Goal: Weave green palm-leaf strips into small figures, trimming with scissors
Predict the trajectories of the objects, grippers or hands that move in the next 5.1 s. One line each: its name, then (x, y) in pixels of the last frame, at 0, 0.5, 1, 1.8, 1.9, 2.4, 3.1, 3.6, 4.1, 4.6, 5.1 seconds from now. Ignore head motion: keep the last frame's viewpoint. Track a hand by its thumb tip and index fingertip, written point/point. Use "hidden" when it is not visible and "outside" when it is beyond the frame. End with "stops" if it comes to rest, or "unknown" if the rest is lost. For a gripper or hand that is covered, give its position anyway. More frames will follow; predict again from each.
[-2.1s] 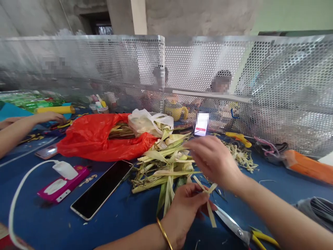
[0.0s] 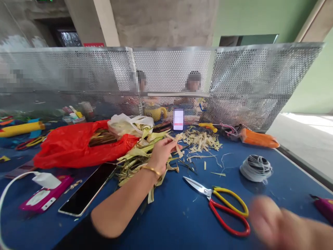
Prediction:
woven palm-leaf figure: (176, 143) (178, 150) (190, 163) (184, 202) stops
red and yellow scissors: (211, 194) (211, 194) (211, 194) (211, 194) (211, 194) (211, 195) (261, 209) (256, 194) (247, 188) (243, 191) (237, 186)
piece of thin white thread: hidden hidden hidden hidden hidden (216, 170) (201, 181) (204, 183) (205, 185) (210, 191) (215, 197)
left hand: (178, 141)/(178, 144) (181, 151)/(181, 150) (194, 163)/(194, 164) (193, 175)/(193, 177) (205, 172)/(205, 173) (221, 176)/(219, 178) (207, 168)/(204, 172) (211, 171)/(208, 176) (210, 175)/(209, 180) (229, 210)/(224, 213) (182, 168)/(185, 165)

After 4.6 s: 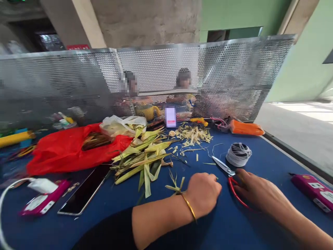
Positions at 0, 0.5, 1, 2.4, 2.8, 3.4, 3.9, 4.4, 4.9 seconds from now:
red and yellow scissors: (231, 175) (217, 170) (220, 173) stops
wide pale leaf strip: hidden hidden (151, 174) (178, 142) (178, 144) (202, 127) (191, 133) (191, 138) (185, 149)
left hand: (216, 192)/(213, 196) (171, 159)/(174, 157) (151, 168)/(150, 170) (174, 138)/(175, 146) (175, 139)/(177, 145) (180, 139)/(179, 143) (191, 141)/(189, 147) (192, 146)/(192, 150) (192, 142)/(190, 147)
right hand: (235, 183)/(235, 178) (224, 184)/(219, 176) (201, 174)/(198, 167) (180, 141)/(181, 146) (180, 141)/(181, 148) (207, 119)/(205, 123) (185, 136)/(190, 140) (196, 126)/(196, 128) (191, 131)/(190, 129)

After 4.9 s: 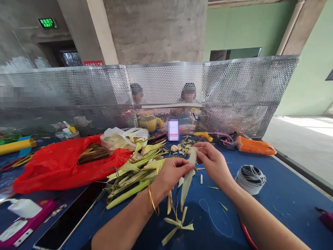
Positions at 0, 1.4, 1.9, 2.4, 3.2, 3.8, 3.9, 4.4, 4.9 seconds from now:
wide pale leaf strip: (189, 174) (178, 154) (193, 144) (196, 148) (183, 147) (174, 148) (173, 146) (178, 146) (183, 144)
left hand: (197, 166)/(194, 171) (171, 142)/(168, 150) (185, 154)/(181, 155) (196, 165)/(195, 169) (181, 151)/(185, 156) (182, 154)/(180, 156) (182, 153)/(179, 155) (188, 157)/(185, 159) (189, 156)/(188, 159)
right hand: (196, 151)/(194, 148) (191, 159)/(194, 167) (204, 142)/(203, 142) (191, 154)/(196, 164) (186, 160)/(188, 167) (188, 163)/(191, 170) (189, 162)/(187, 160) (188, 163)/(184, 164) (190, 160)/(192, 161)

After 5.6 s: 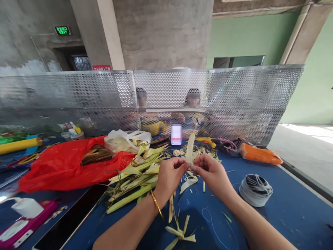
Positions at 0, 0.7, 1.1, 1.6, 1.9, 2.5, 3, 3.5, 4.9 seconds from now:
wide pale leaf strip: (190, 151) (185, 150) (189, 151) (197, 157) (194, 157) (188, 151) (191, 148) (189, 150) (187, 154)
left hand: (192, 164)/(190, 168) (192, 164)/(191, 166) (193, 165)/(192, 165) (199, 170)/(193, 166) (194, 164)/(191, 165) (192, 164)/(189, 165) stops
right hand: (192, 166)/(195, 165) (192, 166)/(190, 169) (193, 167)/(193, 170) (193, 166)/(197, 164) (193, 165)/(197, 163) (194, 166)/(189, 168) (194, 164)/(195, 166) stops

